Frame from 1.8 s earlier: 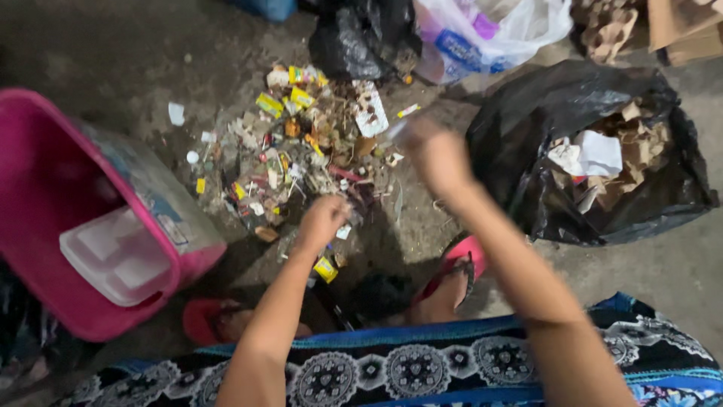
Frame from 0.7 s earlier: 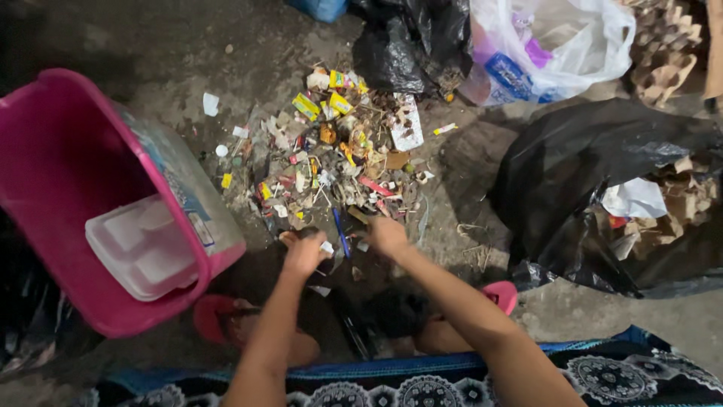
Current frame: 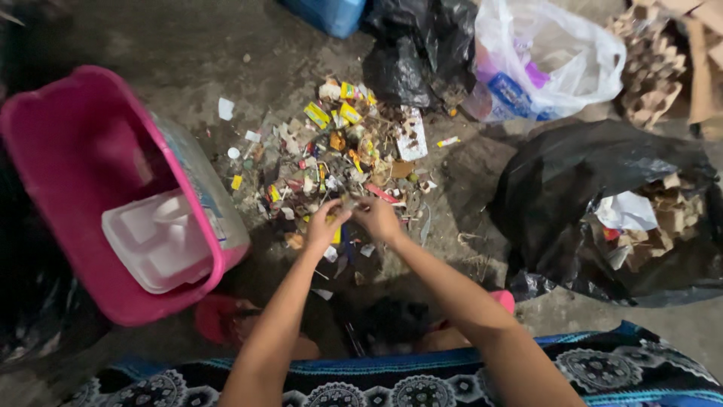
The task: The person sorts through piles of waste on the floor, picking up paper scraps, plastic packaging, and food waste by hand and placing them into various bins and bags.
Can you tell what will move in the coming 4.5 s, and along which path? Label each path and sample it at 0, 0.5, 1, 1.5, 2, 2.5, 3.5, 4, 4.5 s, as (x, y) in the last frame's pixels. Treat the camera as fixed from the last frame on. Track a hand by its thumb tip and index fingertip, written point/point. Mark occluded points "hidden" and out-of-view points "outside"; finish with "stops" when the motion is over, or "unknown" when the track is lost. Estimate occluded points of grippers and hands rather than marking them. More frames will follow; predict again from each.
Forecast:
yellow and clear plastic wrapper: (338, 224) (172, 124) hidden hidden hidden hidden hidden hidden hidden
yellow sachet: (317, 114) (317, 114) (317, 114) (317, 114) (317, 127) (332, 120) (323, 121) outside outside
crumpled yellow sachet: (356, 93) (356, 93) (356, 93) (356, 93) (358, 107) (350, 111) (362, 105) outside outside
small whitish scrap: (330, 89) (330, 89) (330, 89) (330, 89) (330, 89) (336, 102) (309, 94) outside outside
left hand: (349, 213)/(342, 203) (164, 136)/(161, 122) outside (315, 165)/(318, 146) (331, 139)/(332, 130) (321, 117)/(326, 122) (316, 114)/(315, 116) outside (85, 188)/(74, 177)
right hand: (352, 212)/(354, 199) (308, 186)/(303, 178) (308, 206)/(299, 197) (363, 130)/(355, 118) (351, 135)/(349, 129) (352, 109)/(351, 107) (368, 96)/(363, 95) outside (37, 162)/(26, 138)

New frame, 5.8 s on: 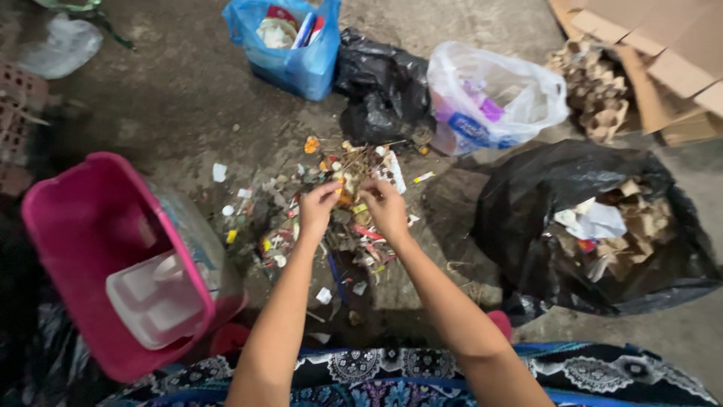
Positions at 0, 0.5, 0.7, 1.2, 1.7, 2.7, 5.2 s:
orange foil wrapper: (341, 194) (324, 194) (210, 144) hidden hidden hidden hidden
yellow-green wrapper: hidden (352, 189) (352, 189) (339, 186) (327, 183) (343, 202) hidden
left hand: (337, 195)/(338, 185) (305, 194)/(314, 182) (188, 164)/(182, 155) (14, 191)/(2, 179) (269, 196)/(262, 169) (333, 207)/(326, 194) outside
right hand: (360, 195)/(364, 183) (367, 206)/(367, 190) (378, 209)/(377, 203) (354, 179)/(353, 170) (342, 180)/(342, 178) (356, 191)/(355, 191) (310, 225)/(310, 223)

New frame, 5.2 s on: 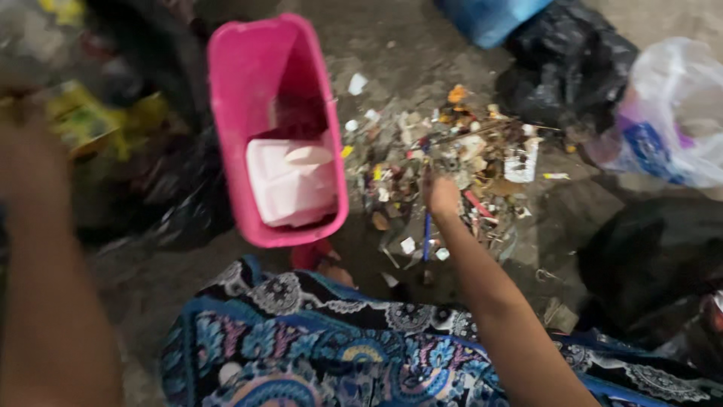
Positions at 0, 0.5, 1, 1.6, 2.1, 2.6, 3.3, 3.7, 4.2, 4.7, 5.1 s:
crumpled white tissue: hidden (431, 120) (460, 152) (472, 212) (442, 220) (523, 194) outside outside stops
cream paper wad: hidden hidden hidden (466, 153) (469, 151) (493, 148) outside hidden hidden hidden hidden
left hand: (27, 96)/(29, 90) (200, 107)/(190, 76) (443, 157)/(441, 145) (407, 214)/(407, 201) (464, 177)/(470, 166) (485, 161)/(483, 155) (479, 193)/(484, 164) (471, 181)/(471, 161) (465, 162)/(471, 156) (467, 172)/(470, 163) (444, 133)/(452, 109)
right hand: (427, 184)/(427, 181) (443, 117)/(436, 108) (471, 152)/(467, 143) (485, 210)/(480, 200) (453, 208)/(451, 202) (532, 196)/(538, 178) outside outside (500, 184)/(500, 178) (508, 181)/(515, 169) (472, 140)/(471, 128)

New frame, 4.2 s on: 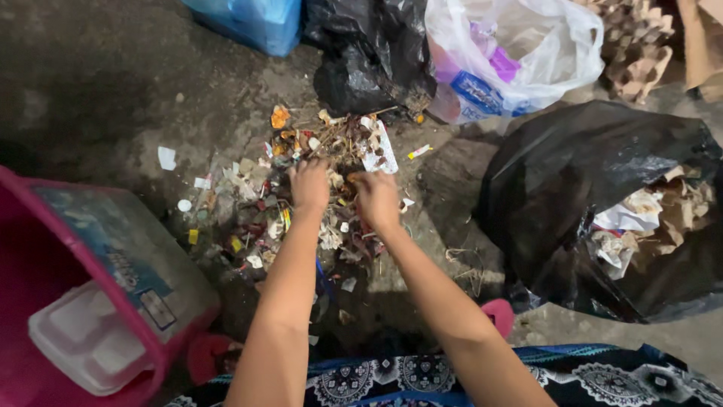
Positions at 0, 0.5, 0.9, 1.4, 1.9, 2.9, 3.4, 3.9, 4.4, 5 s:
orange peel piece: (279, 116) (279, 116) (279, 116) (284, 120) (254, 133) (371, 193) (431, 218) stops
yellow and orange wrapper strip: hidden hidden hidden (352, 128) (348, 143) (338, 189) (322, 221) (228, 229) hidden hidden
left hand: (321, 172)/(325, 161) (316, 191)/(314, 180) (277, 157)/(269, 130) (285, 138)/(283, 125) (257, 146)/(257, 135) (330, 202)/(323, 197) (308, 234)/(299, 232) (233, 243)/(232, 240) outside outside
right hand: (358, 185)/(355, 178) (360, 181)/(360, 166) (303, 155)/(295, 144) (360, 126)/(365, 118) (334, 118)/(329, 111) (394, 190)/(386, 178) (355, 218)/(351, 213) (251, 237)/(250, 225) (314, 180)/(312, 179) (214, 242)/(210, 236)

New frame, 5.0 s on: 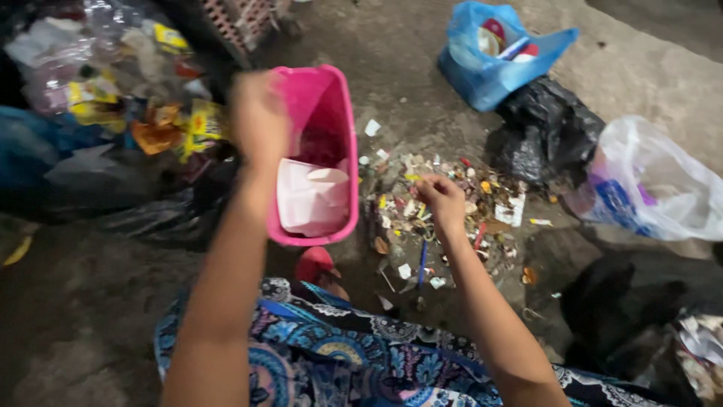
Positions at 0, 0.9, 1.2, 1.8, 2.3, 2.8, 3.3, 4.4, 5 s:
small yellow wrapper scrap: (382, 202) hidden hidden (415, 186) (410, 109) (323, 81) (108, 75) hidden hidden
left hand: (278, 97)/(281, 86) (403, 145)/(392, 153) (400, 212)/(395, 199) (420, 195)/(410, 179) (402, 118)/(403, 109) (311, 85)/(307, 74) (131, 96)/(124, 68) (431, 195)/(438, 187) (431, 201)/(433, 189)
right hand: (419, 181)/(418, 177) (428, 203)/(425, 203) (439, 230)/(439, 225) (424, 189)/(426, 183) (376, 223)/(369, 214) (399, 195)/(401, 178) (227, 155)/(200, 124) (527, 227)/(535, 224) (488, 192)/(485, 187)

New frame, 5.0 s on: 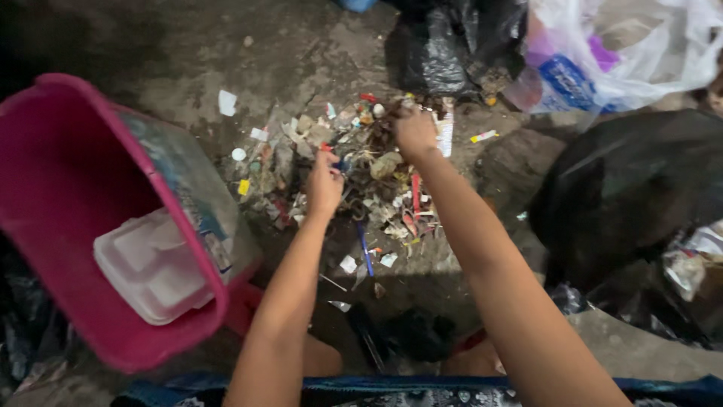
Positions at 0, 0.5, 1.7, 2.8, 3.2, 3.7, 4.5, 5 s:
narrow yellow wrapper: (336, 184) (338, 182) (338, 188) (342, 181) outside hidden hidden hidden
crumpled orange wrapper: hidden hidden hidden (355, 177) (84, 129) hidden hidden hidden
small yellow rectangular packet: (244, 187) (244, 187) (244, 187) (244, 187) (244, 187) (244, 187) (245, 186) (257, 164)
left hand: (336, 174)/(332, 160) (342, 197)/(331, 192) (349, 205)/(350, 197) (338, 188)/(338, 181) (72, 159)/(67, 157) outside (278, 196)/(252, 184) (270, 178)/(258, 168)
right hand: (401, 132)/(395, 125) (418, 130)/(405, 117) (416, 211)/(401, 196) (400, 212)/(399, 192) (402, 211)/(399, 195) (340, 194)/(339, 179) (340, 189)/(335, 181) (319, 160)/(308, 144)

